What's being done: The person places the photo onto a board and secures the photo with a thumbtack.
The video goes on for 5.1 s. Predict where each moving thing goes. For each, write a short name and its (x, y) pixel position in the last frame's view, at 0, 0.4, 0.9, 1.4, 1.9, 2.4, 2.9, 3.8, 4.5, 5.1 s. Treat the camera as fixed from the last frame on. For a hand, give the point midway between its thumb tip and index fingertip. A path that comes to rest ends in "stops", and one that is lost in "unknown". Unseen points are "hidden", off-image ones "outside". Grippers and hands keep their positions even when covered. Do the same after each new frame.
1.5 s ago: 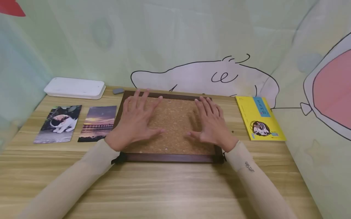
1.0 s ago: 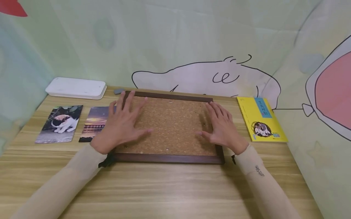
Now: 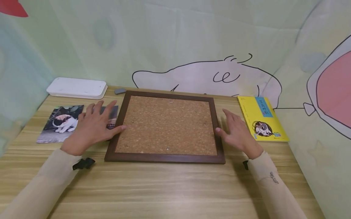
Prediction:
sunset pier photo: (111, 119) (111, 119) (111, 119) (111, 119) (105, 122) (102, 120) (97, 111) (138, 113) (153, 117) (154, 119)
small metal thumbtack: hidden hidden hidden (234, 131) (233, 130) (234, 126) (229, 118) (204, 110) (195, 107) (181, 105)
left hand: (115, 114) (110, 114) (103, 114) (101, 117) (98, 117) (89, 111) (85, 102) (127, 105) (142, 111) (142, 114)
right hand: (213, 119) (219, 119) (227, 124) (227, 130) (228, 131) (228, 127) (222, 119) (198, 110) (188, 107) (174, 105)

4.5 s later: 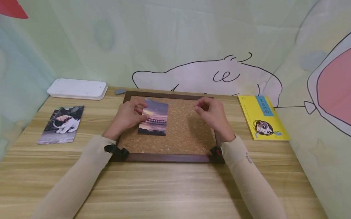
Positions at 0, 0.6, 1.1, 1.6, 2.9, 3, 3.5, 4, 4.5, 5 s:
small metal thumbtack: (195, 106) (181, 105) (166, 105) (159, 108) stops
right hand: (188, 107) (174, 105) (161, 106) (153, 109) stops

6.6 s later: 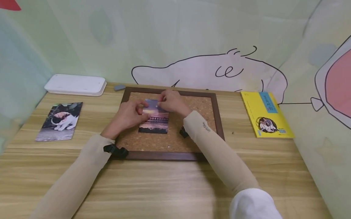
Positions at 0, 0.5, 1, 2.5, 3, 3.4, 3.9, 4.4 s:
left hand: (142, 110) (141, 109) (130, 109) (79, 112) (65, 115) (57, 118) (56, 117) (53, 117)
right hand: (153, 104) (169, 105) (187, 107) (222, 121) (225, 129) stops

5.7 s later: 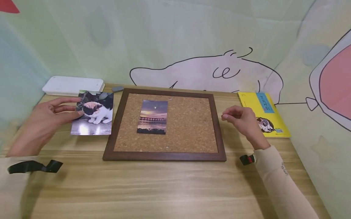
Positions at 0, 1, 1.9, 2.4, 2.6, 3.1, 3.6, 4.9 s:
cat photo: (93, 113) (147, 113) (177, 115) (185, 118) stops
small metal thumbtack: (222, 117) (208, 111) (200, 108) (194, 104) (193, 104) (188, 105) (186, 106) (185, 107)
left hand: (79, 107) (133, 106) (163, 108) (171, 111) stops
right hand: (216, 115) (201, 111) (193, 107) (188, 103) (187, 104) (182, 105) stops

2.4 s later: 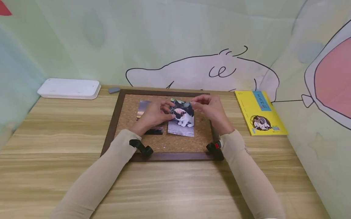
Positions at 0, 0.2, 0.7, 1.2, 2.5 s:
small metal thumbtack: (191, 103) (190, 104) (185, 105) (183, 106) (182, 107)
right hand: (185, 103) (184, 104) (179, 105) stops

